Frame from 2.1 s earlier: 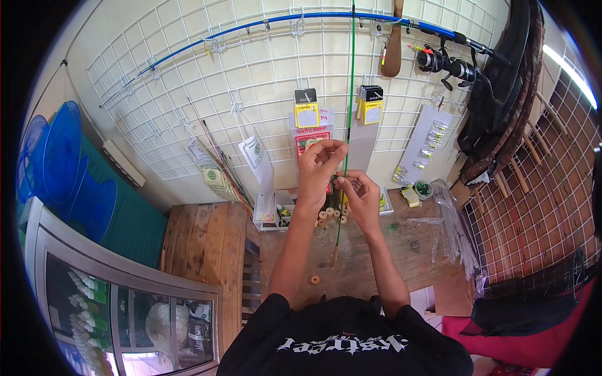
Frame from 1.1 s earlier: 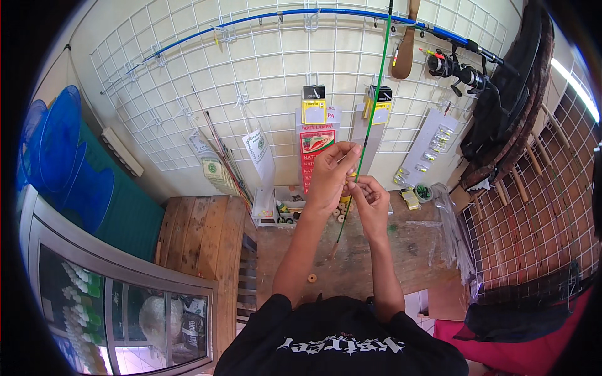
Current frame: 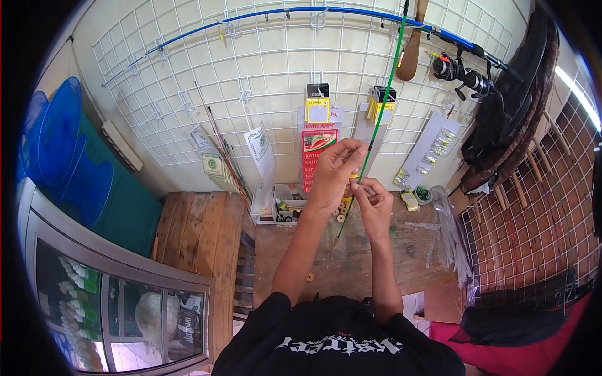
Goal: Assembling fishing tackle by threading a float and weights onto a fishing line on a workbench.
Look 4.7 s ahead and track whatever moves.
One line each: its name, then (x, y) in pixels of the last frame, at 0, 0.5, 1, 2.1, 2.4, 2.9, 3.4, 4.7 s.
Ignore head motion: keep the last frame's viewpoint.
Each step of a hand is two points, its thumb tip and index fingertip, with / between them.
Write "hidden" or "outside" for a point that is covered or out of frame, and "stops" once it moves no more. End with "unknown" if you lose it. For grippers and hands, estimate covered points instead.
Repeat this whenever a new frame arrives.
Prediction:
green fishing rod with wooden handle: (371, 146) (372, 141) (373, 137) (365, 136) (388, 155) (413, 193) (385, 218) (364, 242)
left hand: (363, 151)/(364, 151) (367, 144)/(367, 143) (368, 146)/(365, 144) (359, 144)/(354, 140) (338, 212)/(333, 197) (340, 259)/(336, 235) (298, 253)/(292, 245) (320, 252)/(321, 247)
right hand: (354, 186)/(352, 180) (354, 182)/(352, 175) (382, 143)/(380, 132) (366, 119)/(367, 117) (403, 123)/(401, 121) (488, 145)/(487, 142) (455, 198)/(451, 199) (404, 235)/(402, 236)

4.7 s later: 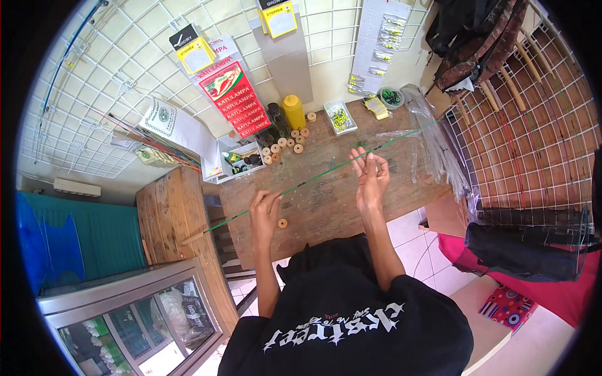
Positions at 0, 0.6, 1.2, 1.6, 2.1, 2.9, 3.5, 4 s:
green fishing rod with wooden handle: (325, 174) (345, 164) (348, 160) (350, 163) (351, 162) (354, 159) stops
left hand: (279, 198)/(278, 192) (356, 161)/(352, 142) (364, 156)/(363, 150) (362, 156)/(362, 152) (361, 155)/(359, 152) (368, 154)/(366, 149) (366, 154)/(365, 150) (343, 161)/(339, 157)
right hand: (371, 155)/(370, 155) (372, 155)/(369, 157) (371, 153)/(370, 155) (376, 149)/(372, 148) (378, 148)/(372, 148) (402, 145)/(410, 132) (378, 150)/(377, 146) (405, 140)/(408, 136)

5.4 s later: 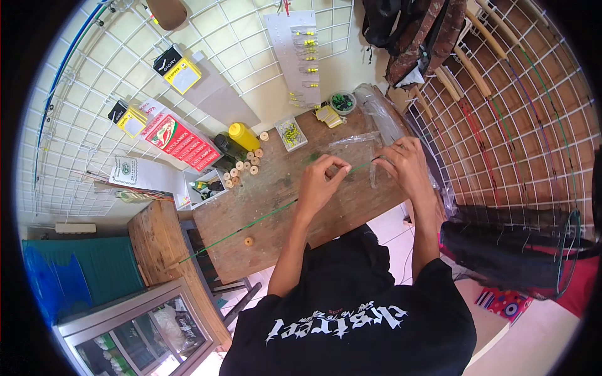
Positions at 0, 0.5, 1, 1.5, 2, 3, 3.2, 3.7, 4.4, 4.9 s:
green fishing rod with wooden handle: (306, 196) (315, 187) (312, 181) (315, 180) (316, 183) (313, 186) (313, 184) (313, 184) (326, 177) (331, 175)
left hand: (348, 169)/(344, 166) (356, 162)/(352, 160) (359, 154)/(357, 153) (369, 152)/(366, 149) (366, 155)/(363, 153) (363, 158)/(361, 154) (365, 157)/(364, 153) (369, 155)/(368, 151) (411, 132)/(407, 123) (413, 128)/(408, 125)
right hand: (379, 161)/(383, 154) (374, 156)/(376, 149) (375, 152)/(375, 145) (380, 151)/(378, 145) (382, 150)/(377, 143) (382, 151)/(377, 143) (383, 150)/(377, 143) (383, 149)/(381, 144) (416, 130)/(417, 124) (448, 118)/(445, 112)

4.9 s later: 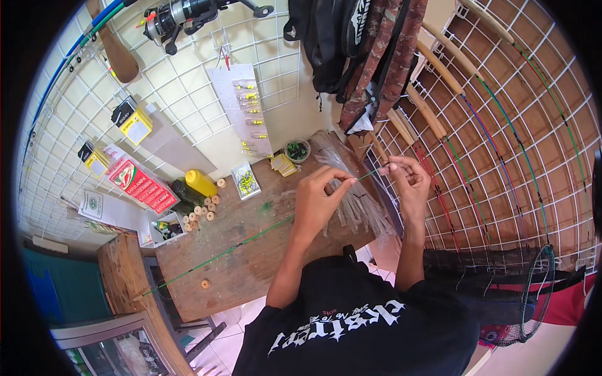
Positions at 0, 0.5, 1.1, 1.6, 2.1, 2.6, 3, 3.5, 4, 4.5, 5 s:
green fishing rod with wooden handle: (268, 230) (269, 238) (269, 239) (267, 240) (269, 240) (269, 240) (269, 240) (267, 239) (265, 236) (243, 242) (218, 258)
left hand: (352, 181)/(347, 177) (379, 174)/(375, 171) (384, 171)/(378, 173) (387, 173)/(380, 172) (388, 173)/(384, 158) (384, 172)/(378, 164) (386, 171)/(379, 163) (391, 175)/(385, 163) (373, 184)/(369, 169) (347, 190)/(343, 178) (328, 201)/(325, 191)
right hand: (393, 166)/(390, 159) (391, 171)/(389, 164) (392, 172)/(390, 165) (393, 173)/(392, 165) (392, 175)/(392, 165) (392, 177)/(392, 164) (393, 175)/(393, 162) (397, 171)/(394, 166) (422, 162)/(419, 159) (395, 180)/(394, 178) (350, 189)/(349, 183)

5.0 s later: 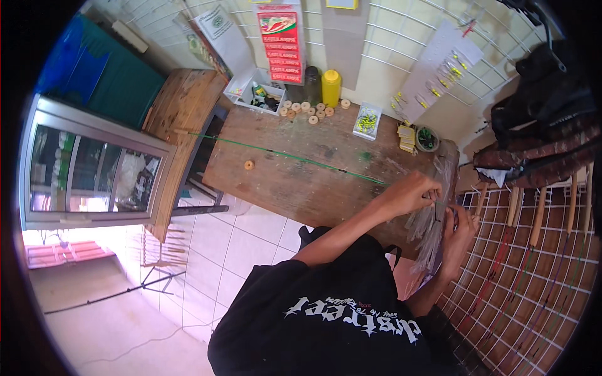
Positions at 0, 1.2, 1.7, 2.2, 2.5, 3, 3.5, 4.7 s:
green fishing rod with wooden handle: (306, 161) (284, 141) stops
small wooden line spool: (249, 164) (237, 184) (227, 205) (209, 241) (261, 192) (322, 202) (333, 190) (332, 189)
left hand: (431, 204)/(436, 195) (236, 184)/(233, 181) (222, 208)/(223, 204) (205, 242)/(204, 239) (259, 195)/(258, 189) (322, 207)/(323, 197) (336, 190)/(331, 189) (230, 174)/(228, 169)
right hand: (450, 212)/(453, 207) (450, 195)/(454, 193) (460, 184)/(465, 183) (461, 175)/(466, 174) (450, 171)/(455, 171) (441, 169)/(446, 169) (435, 169)/(441, 169) (431, 171)/(436, 169)

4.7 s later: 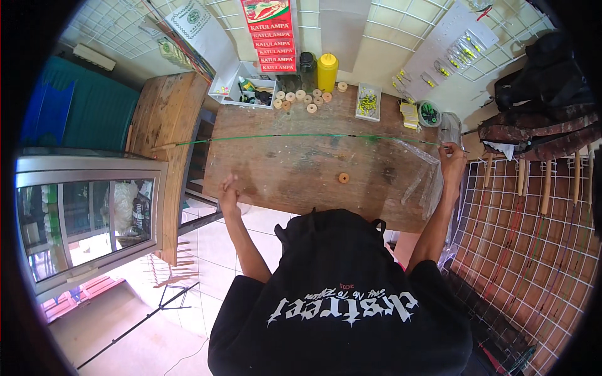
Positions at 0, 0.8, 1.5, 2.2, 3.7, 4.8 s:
green fishing rod with wooden handle: (296, 135) (309, 150) (307, 138) (287, 153) (264, 159) (264, 159)
left hand: (233, 178)/(229, 173) (379, 161)/(383, 153) (383, 150)/(385, 142) (359, 163)/(365, 160) (226, 89)/(225, 86) (238, 91)/(236, 89)
right hand: (441, 147)/(445, 145) (432, 166)/(437, 160) (356, 225)/(359, 209) (398, 196)/(399, 186) (353, 188)/(357, 188) (354, 176)/(357, 176)

